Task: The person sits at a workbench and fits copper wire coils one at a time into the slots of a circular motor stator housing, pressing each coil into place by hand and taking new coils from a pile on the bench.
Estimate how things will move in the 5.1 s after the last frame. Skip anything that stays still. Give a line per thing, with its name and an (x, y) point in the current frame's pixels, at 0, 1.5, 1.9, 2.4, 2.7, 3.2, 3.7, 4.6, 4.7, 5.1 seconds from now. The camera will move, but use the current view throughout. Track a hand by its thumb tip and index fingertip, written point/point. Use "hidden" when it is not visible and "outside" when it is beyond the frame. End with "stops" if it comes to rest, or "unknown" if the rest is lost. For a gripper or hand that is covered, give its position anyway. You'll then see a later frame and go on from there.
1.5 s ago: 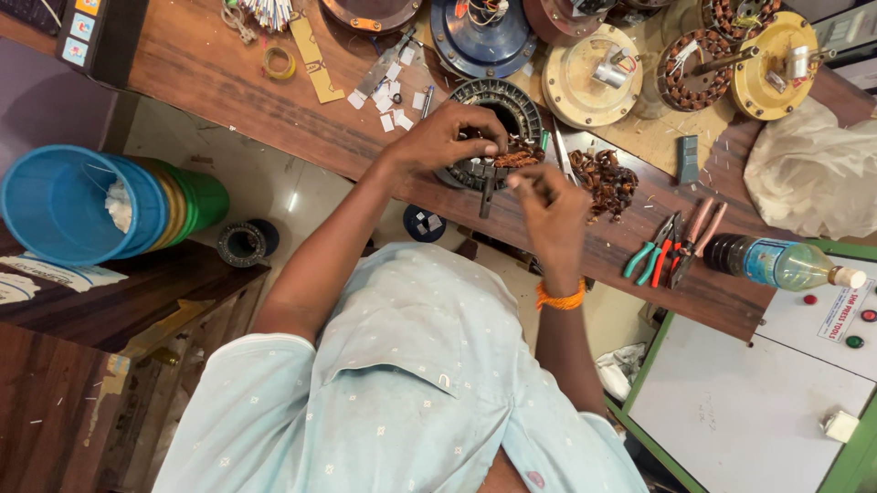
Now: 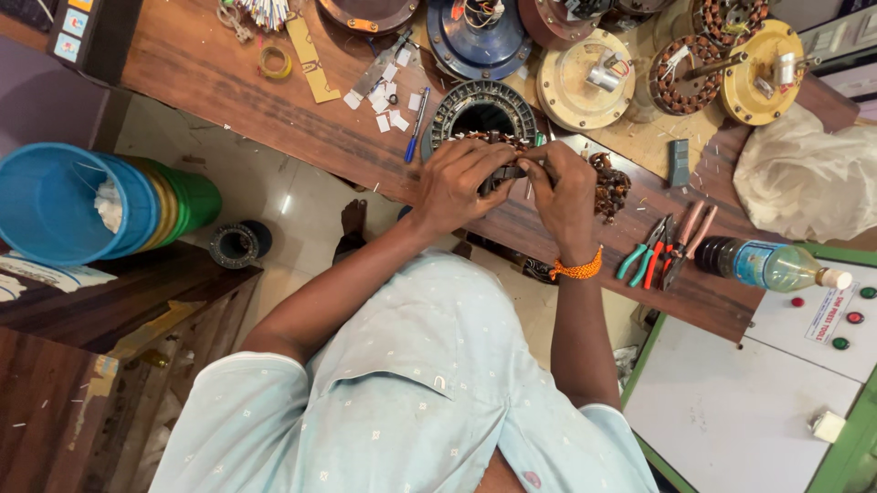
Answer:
left hand: (508, 180)/(509, 151) (496, 161)/(509, 153) (497, 164)/(509, 154) (514, 184)/(512, 155) (512, 184)/(508, 155) (514, 181)/(510, 154) (517, 182)/(514, 153) (501, 157)/(513, 151) (499, 157)/(511, 152) (512, 193)/(506, 152)
right hand: (523, 158)/(529, 155) (487, 200)/(494, 209) (521, 189)/(521, 186) (543, 191)/(544, 185) (525, 174)/(528, 165) (526, 171)/(529, 166) (532, 148)/(535, 141) (499, 195)/(503, 201) (501, 192)/(503, 200) (525, 183)/(525, 187)

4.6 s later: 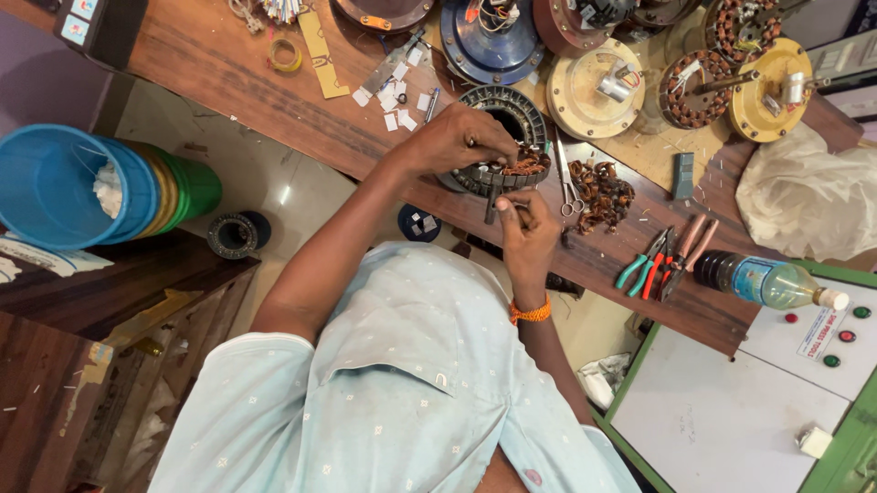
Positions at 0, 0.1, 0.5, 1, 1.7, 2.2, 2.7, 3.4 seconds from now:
left hand: (505, 162)/(517, 156) (503, 161)/(515, 157) (515, 199)/(511, 157) (518, 183)/(510, 152) (520, 184)/(511, 151) (536, 155)/(537, 136) (502, 159)/(517, 155) (516, 187)/(516, 155)
right hand: (501, 200)/(505, 205) (503, 197)/(505, 205) (528, 188)/(527, 193) (531, 174)/(535, 169) (533, 156)/(535, 149) (537, 146)/(550, 143) (504, 191)/(504, 198) (534, 186)/(539, 181)

